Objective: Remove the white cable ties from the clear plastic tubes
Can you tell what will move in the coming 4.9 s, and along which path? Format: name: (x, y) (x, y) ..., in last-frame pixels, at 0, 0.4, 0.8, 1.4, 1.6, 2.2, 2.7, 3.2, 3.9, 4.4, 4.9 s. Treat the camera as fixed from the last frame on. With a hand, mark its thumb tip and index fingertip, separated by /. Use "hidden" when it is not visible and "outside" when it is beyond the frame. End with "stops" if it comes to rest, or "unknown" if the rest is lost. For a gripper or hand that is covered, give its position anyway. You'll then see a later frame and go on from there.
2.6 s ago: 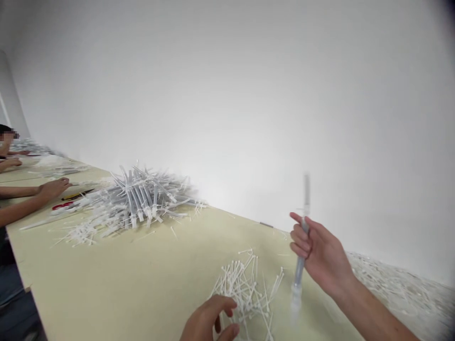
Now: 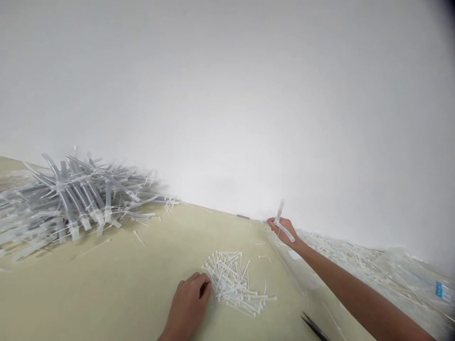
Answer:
Y-shaped clear plastic tube: (275, 224) (280, 225) (274, 223) (274, 217) (274, 214) (250, 211) (272, 202) (272, 209) (280, 206) (285, 208) (283, 210)
right hand: (268, 220)/(269, 226) (275, 221)/(273, 226) (268, 221)/(269, 230) (267, 215)/(268, 219) (267, 211)/(267, 216) (242, 210)/(242, 211) (266, 203)/(267, 206) (266, 208)/(268, 208) (273, 207)/(275, 209) (277, 208)/(278, 211) (274, 211)/(276, 216)

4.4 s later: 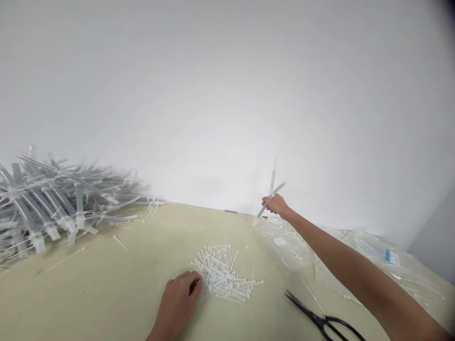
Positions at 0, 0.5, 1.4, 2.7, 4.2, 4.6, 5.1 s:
Y-shaped clear plastic tube: (269, 200) (267, 202) hidden hidden (252, 232) (248, 233) (242, 241)
left hand: (199, 280)/(202, 289) (200, 280)/(202, 289) (200, 280)/(202, 288) (199, 282)/(201, 291) (199, 280)/(202, 278) (191, 269)/(190, 263) (176, 264)/(177, 266)

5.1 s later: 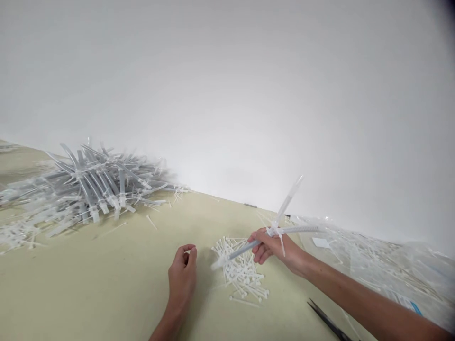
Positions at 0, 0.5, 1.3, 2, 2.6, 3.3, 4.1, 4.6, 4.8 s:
Y-shaped clear plastic tube: (262, 238) (265, 241) (280, 236) (280, 238) (284, 238) (286, 229) (267, 230) (270, 231) (266, 232)
left hand: (196, 248)/(197, 250) (196, 249)/(197, 251) (198, 250)/(198, 253) (198, 251)/(198, 254) (199, 251)/(200, 254) (199, 252)/(200, 255) (198, 252)/(199, 256) (201, 253)/(202, 257) (208, 253)/(209, 256)
right hand: (253, 235)/(250, 247) (257, 235)/(254, 245) (271, 233)/(272, 247) (272, 234)/(277, 247) (278, 233)/(282, 246) (278, 223)/(282, 236) (258, 227)/(259, 239) (258, 226)/(258, 237) (257, 222)/(255, 230)

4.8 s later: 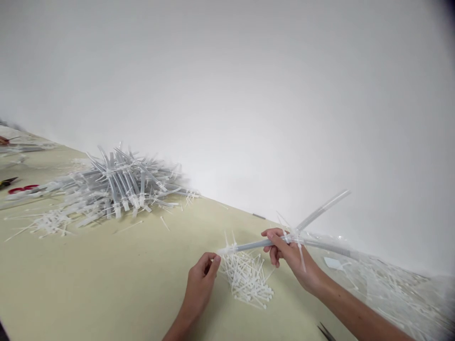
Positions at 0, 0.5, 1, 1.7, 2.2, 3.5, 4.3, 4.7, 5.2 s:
Y-shaped clear plastic tube: (277, 242) (254, 223) (235, 215) (229, 217) (216, 231) (195, 245) stops
white cable tie: hidden hidden hidden (241, 244) (238, 251) (235, 257) (232, 273) stops
left hand: (218, 256)/(218, 260) (219, 257)/(220, 269) (217, 261)/(216, 266) (220, 268)/(222, 266) (227, 276)/(225, 267) (231, 275)/(233, 264) (229, 276)/(230, 283) (229, 274)/(228, 281) (231, 272)/(230, 282)
right hand: (270, 230)/(266, 238) (258, 223)/(256, 221) (249, 243)/(243, 239) (247, 246)/(247, 252) (242, 255)/(242, 261) (244, 264)/(245, 270) (235, 270)/(238, 279) (235, 271)/(237, 279) (235, 274)/(238, 284)

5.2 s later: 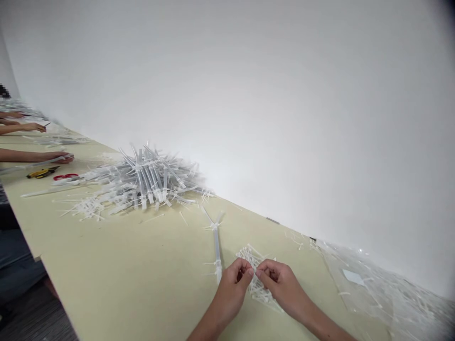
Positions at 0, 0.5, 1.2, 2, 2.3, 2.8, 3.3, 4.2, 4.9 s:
white cable tie: (255, 272) (265, 285) (273, 290) (273, 296) (271, 294) (272, 296) (273, 294) stops
left hand: (253, 268)/(251, 278) (264, 284)/(266, 289) (274, 299)/(275, 288) (278, 301)/(276, 295) (275, 299)/(272, 295) (274, 301)/(270, 299) (276, 300)/(270, 297) stops
right hand: (257, 271)/(259, 281) (264, 285)/(267, 291) (277, 291)/(274, 294) (274, 294)/(269, 303) (272, 292)/(267, 301) (272, 291)/(268, 306) (273, 290)/(274, 308) (273, 290)/(276, 312) (274, 287)/(271, 311)

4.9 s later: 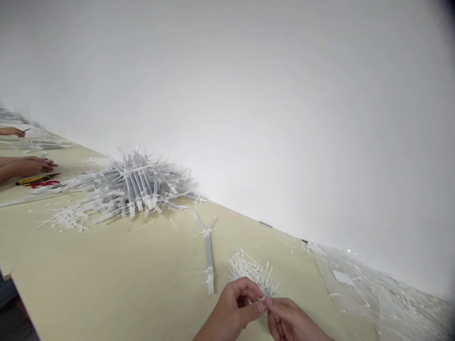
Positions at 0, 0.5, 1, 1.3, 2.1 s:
left hand: (268, 308)/(262, 302) (266, 304)/(260, 302) (261, 297)/(254, 295) stops
right hand: (265, 295)/(263, 320) (263, 292)/(265, 323) (257, 294)/(264, 309) (259, 291)/(267, 313) (259, 291)/(267, 313)

